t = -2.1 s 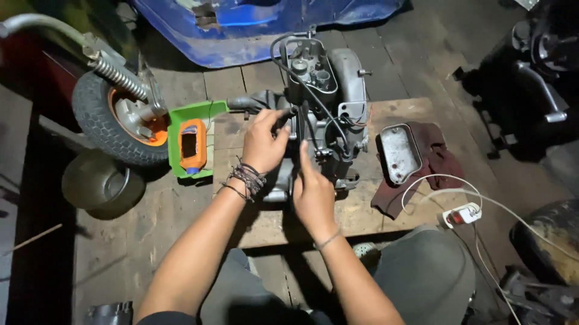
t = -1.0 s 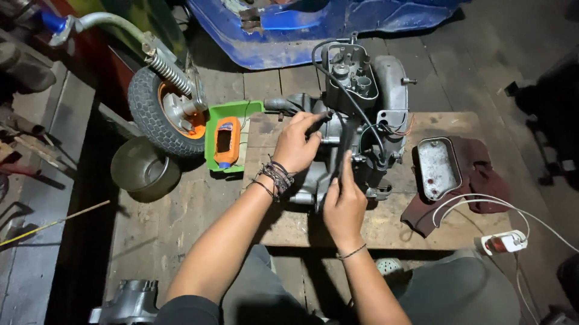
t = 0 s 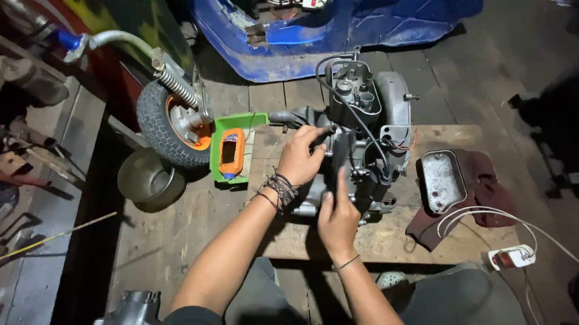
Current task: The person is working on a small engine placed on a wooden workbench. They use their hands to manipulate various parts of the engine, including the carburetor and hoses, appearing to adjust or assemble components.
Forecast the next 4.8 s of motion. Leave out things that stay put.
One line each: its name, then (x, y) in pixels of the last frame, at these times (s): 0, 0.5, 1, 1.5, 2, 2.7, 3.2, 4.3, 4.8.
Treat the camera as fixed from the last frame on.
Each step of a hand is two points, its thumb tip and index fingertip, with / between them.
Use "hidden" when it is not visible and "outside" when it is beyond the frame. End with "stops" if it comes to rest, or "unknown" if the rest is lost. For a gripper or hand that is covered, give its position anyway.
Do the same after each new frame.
dark flat metal file: (341, 153) (344, 138) (342, 141) (343, 137) (343, 135) (343, 139) (341, 145) (334, 150) (332, 155)
left hand: (324, 147)/(326, 132) (323, 148)/(327, 132) (334, 152)/(327, 132) (332, 148)/(326, 130) stops
right hand: (330, 197)/(341, 170) (341, 187)/(345, 151) (337, 189)/(341, 155) (340, 180)/(345, 151) (340, 177)/(346, 149) (341, 181)/(348, 154) (336, 185)/(342, 158) (325, 189)/(328, 160) (330, 191)/(331, 167)

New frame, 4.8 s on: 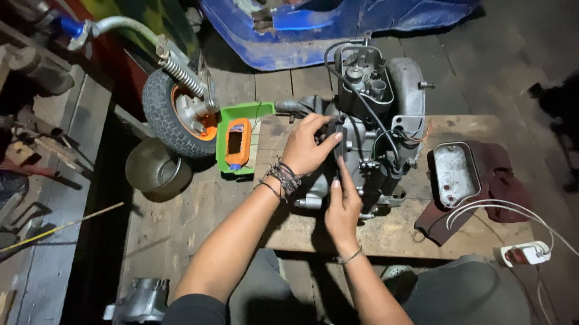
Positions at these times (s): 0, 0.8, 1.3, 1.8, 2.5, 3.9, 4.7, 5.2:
dark flat metal file: (340, 145) (348, 141) (352, 132) (352, 140) (338, 153) outside outside (558, 125)
left hand: (339, 138)/(332, 120) (336, 134)/(334, 119) (331, 131)/(336, 120) (332, 135)/(337, 120) (331, 137)/(333, 119) outside outside (396, 126)/(387, 126)
right hand: (338, 182)/(339, 157) (340, 177)/(349, 154) (350, 163)/(358, 142) (347, 170)/(353, 150) (340, 190)/(342, 167) outside outside (545, 159)/(535, 131)

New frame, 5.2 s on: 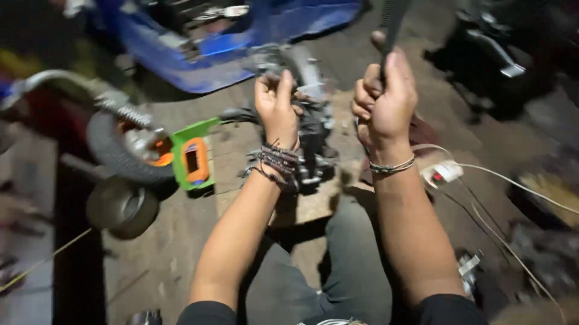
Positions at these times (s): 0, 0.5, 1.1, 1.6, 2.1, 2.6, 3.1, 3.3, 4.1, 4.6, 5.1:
dark flat metal file: (392, 23) (221, 73) (225, 99) (251, 107) (257, 105) (249, 101) (260, 103) (251, 99) (250, 100) (257, 103) (249, 106)
left hand: (284, 76)/(280, 79) (232, 106)/(234, 107) (223, 113)/(224, 123) (234, 119)/(227, 121) (251, 114)/(240, 117) (236, 112)/(226, 113) (248, 113)/(237, 116) (239, 108)/(228, 112) (236, 108)/(226, 109) (248, 111)/(236, 108) (242, 116)/(229, 119)
right hand: (395, 56)/(380, 35) (247, 105)/(236, 93) (267, 92)/(257, 71) (287, 56)/(285, 40) (288, 54)/(284, 40) (289, 54)/(284, 39) (278, 64)/(276, 36) (278, 70)/(276, 38) (277, 71)/(274, 45) stops

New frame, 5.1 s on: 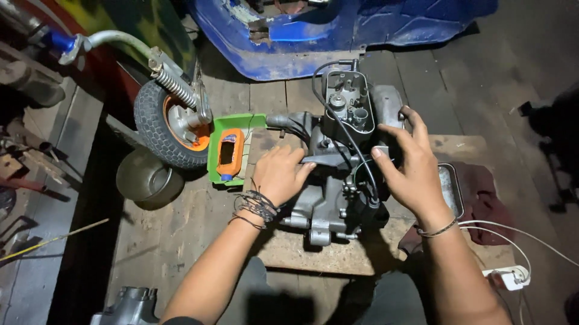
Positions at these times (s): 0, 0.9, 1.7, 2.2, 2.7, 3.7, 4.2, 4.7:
dark flat metal file: (324, 160) (326, 164) (327, 162) (337, 163) (335, 160) (333, 161) (324, 156) (327, 159)
left hand: (314, 166)/(299, 162) (313, 172)/(303, 168) (313, 167)/(302, 164) (323, 169)/(310, 167) (320, 165)/(305, 163) (324, 167)/(309, 162) (310, 163)/(295, 164) (319, 173)/(312, 187)

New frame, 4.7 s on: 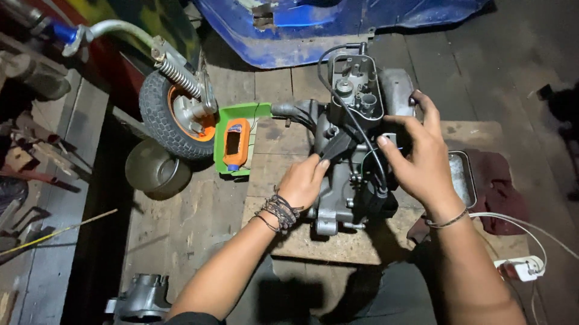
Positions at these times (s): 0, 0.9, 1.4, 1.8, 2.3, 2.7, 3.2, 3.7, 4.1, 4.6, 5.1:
dark flat metal file: (334, 148) (335, 143) (276, 121) (272, 129) (329, 203) (335, 193) (334, 194) (340, 205) (339, 202) (336, 195) (341, 201)
left hand: (325, 163)/(318, 177) (327, 163)/(328, 177) (305, 130)/(308, 142) (305, 135)/(309, 132) (336, 171)/(341, 164) (340, 167)/(340, 158) (344, 169)/(336, 162) (344, 174)/(336, 172) (342, 173)/(336, 170) (338, 164)/(334, 162) (339, 172)/(337, 170)

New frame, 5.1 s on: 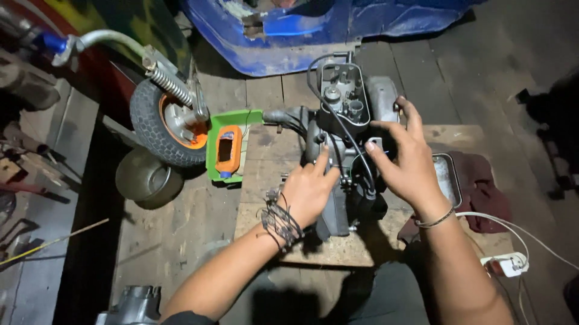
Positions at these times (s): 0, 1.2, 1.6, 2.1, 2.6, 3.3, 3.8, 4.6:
dark flat metal file: (333, 204) (334, 211) (323, 203) (330, 205) (319, 199) (331, 212) (332, 215) (328, 206)

